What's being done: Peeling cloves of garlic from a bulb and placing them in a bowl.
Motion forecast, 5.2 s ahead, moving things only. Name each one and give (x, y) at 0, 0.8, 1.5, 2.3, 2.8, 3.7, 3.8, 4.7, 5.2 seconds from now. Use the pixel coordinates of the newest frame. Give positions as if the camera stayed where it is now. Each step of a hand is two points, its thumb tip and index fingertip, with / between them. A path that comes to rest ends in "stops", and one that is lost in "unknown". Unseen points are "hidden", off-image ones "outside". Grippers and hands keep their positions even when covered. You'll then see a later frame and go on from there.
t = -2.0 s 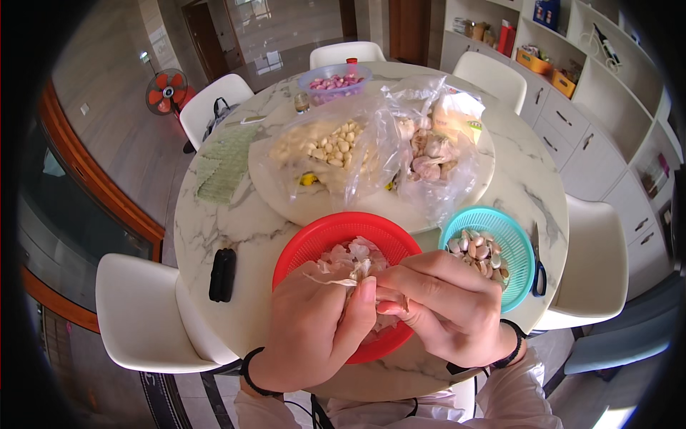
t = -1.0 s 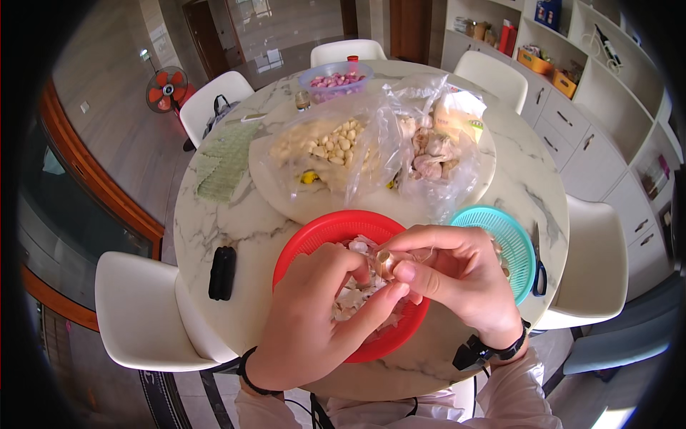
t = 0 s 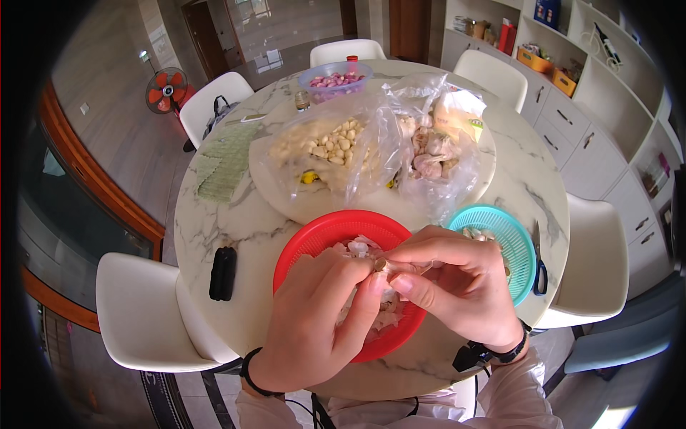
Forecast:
garlic clove: (384, 269) (405, 241) (394, 245) (394, 242) (379, 285) hidden hidden hidden hidden
whole garlic bulb with stem: hidden hidden hidden hidden hidden hidden hidden (376, 264) (369, 279)
left hand: (376, 284)/(374, 273) (348, 267)/(344, 256) (360, 276)/(359, 271) (358, 272)/(357, 187) (377, 289)/(388, 212) (306, 293)/(289, 229) (302, 295)/(285, 231) (350, 301)/(344, 263) (349, 270)/(341, 261)
right hand: (400, 289)/(389, 258) (429, 235)/(392, 234) (410, 252)/(390, 226) (414, 238)/(375, 227) (389, 291)/(376, 265) (385, 293)/(376, 285) (386, 301)/(378, 292) (370, 292)/(361, 238) (374, 280)/(350, 235)

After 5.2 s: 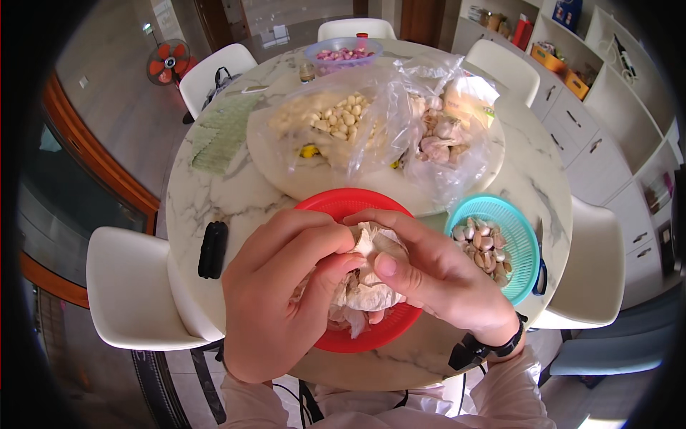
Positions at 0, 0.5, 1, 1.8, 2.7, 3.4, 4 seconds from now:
whole garlic bulb with stem: (372, 268) (381, 277) (387, 274) (429, 235) hidden hidden hidden
left hand: (350, 256)/(341, 246) (366, 261)/(373, 257) (376, 290)/(391, 266) (377, 308)/(359, 310) (308, 274)/(305, 231) (264, 265)/(279, 228) (252, 262)/(264, 232)
right hand: (379, 271)/(353, 216) (390, 252)/(354, 229) (404, 243)/(368, 243) (454, 196)/(403, 183) (382, 247)/(385, 227) (362, 267)/(330, 249) (368, 251)/(361, 223)

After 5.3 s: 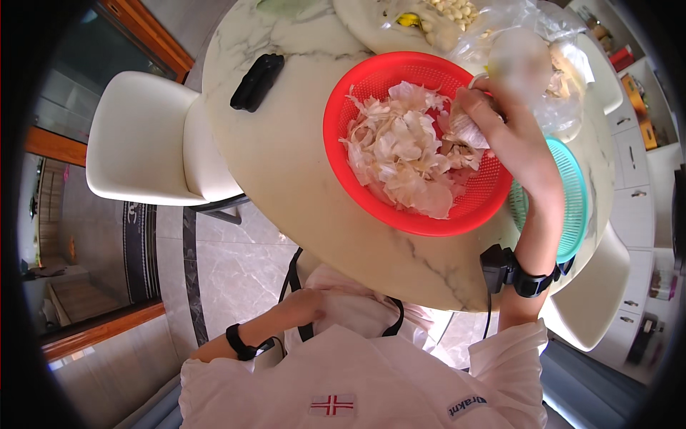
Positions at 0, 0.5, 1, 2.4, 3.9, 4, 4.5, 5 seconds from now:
whole garlic bulb with stem: (469, 123) (491, 123) (500, 111) (569, 106) (540, 80) (541, 75) (541, 118) (527, 124)
left hand: (323, 318)/(319, 305) (337, 294)/(331, 284) (355, 298)/(356, 294) (532, 109)/(565, 94) (521, 126)/(547, 68) (518, 104)/(533, 49) (525, 128)/(532, 102) (519, 140)/(533, 104)
right hand: (468, 96)/(471, 98) (482, 107)/(483, 102) (485, 111)/(484, 75) (540, 133)/(555, 72) (540, 119)/(540, 45) (544, 112)/(550, 37) (565, 79)/(513, 59) (532, 83)/(501, 83)

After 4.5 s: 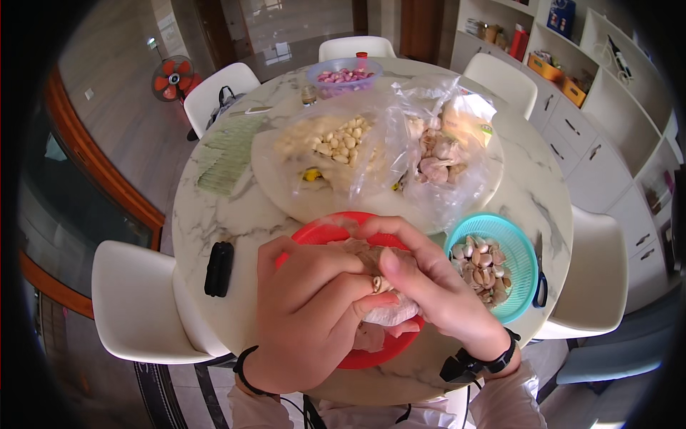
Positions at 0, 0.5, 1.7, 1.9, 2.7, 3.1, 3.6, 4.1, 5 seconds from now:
whole garlic bulb with stem: (384, 287) (381, 290) (398, 303) (395, 298) (414, 287) (401, 293) (403, 291) (428, 291) (447, 259)
left hand: (379, 296)/(366, 287) (378, 305)/(374, 282) (360, 322)/(356, 312) (322, 307)/(317, 300) (306, 253)/(308, 234) (390, 285)/(375, 279) (366, 269)/(368, 270) (378, 280)/(378, 293) (349, 279)/(333, 249)
right hand: (387, 252)/(361, 236) (381, 247)/(358, 262) (391, 261)/(370, 284) (395, 244)/(361, 263) (414, 253)/(390, 222) (401, 263)/(382, 257) (396, 267)/(393, 256) (436, 231)/(386, 249) (462, 191)/(409, 223)

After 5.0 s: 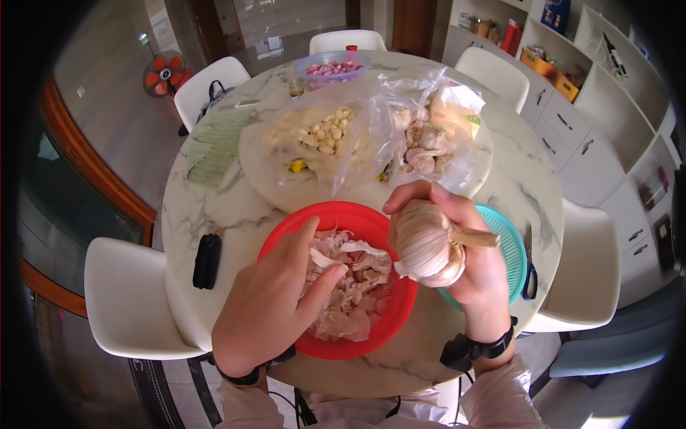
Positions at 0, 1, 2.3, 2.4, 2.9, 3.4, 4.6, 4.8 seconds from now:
whole garlic bulb with stem: (427, 245) (395, 277) (408, 283) (413, 282) (422, 247) (405, 282) stops
left hand: (330, 266)/(314, 237) (354, 293)/(352, 278) (366, 265)/(386, 281) (372, 267)/(382, 289) (356, 277)/(344, 262) (366, 302)/(394, 288) (366, 313)/(386, 296) (369, 316)/(399, 304)
right hand: (441, 176)/(388, 208) (369, 269)/(372, 242) (440, 220)/(387, 234) (435, 214)/(379, 237) (430, 191)/(393, 214) (398, 233)/(364, 246) (397, 236)/(369, 245) (395, 233)/(366, 254)

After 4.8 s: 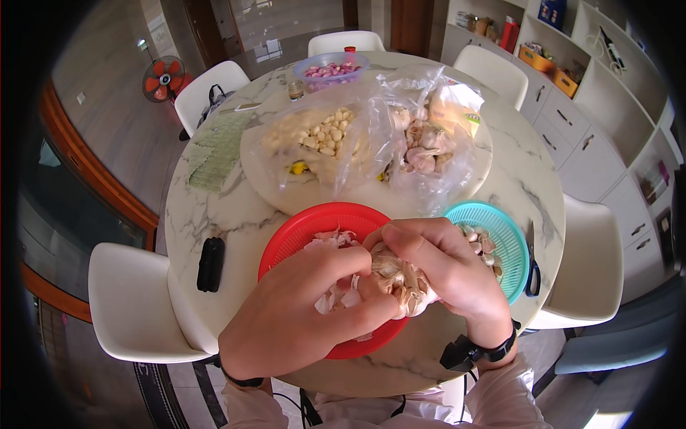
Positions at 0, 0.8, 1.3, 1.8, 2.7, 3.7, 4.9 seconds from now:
whole garlic bulb with stem: (401, 279) (401, 270) (405, 270) (397, 273) (413, 254) (407, 264) (398, 309)
left hand: (371, 315)/(400, 302) (360, 299)/(366, 281) (371, 306)/(389, 276) (365, 305)/(378, 289) (352, 304)/(357, 279) (323, 284)/(322, 266) (371, 315)/(392, 305)
right hand: (394, 233)/(366, 254) (399, 229)/(373, 243) (408, 227)/(378, 243) (396, 234)/(372, 253) (419, 203)/(383, 229) (418, 214)/(384, 198) (374, 244)/(363, 284)

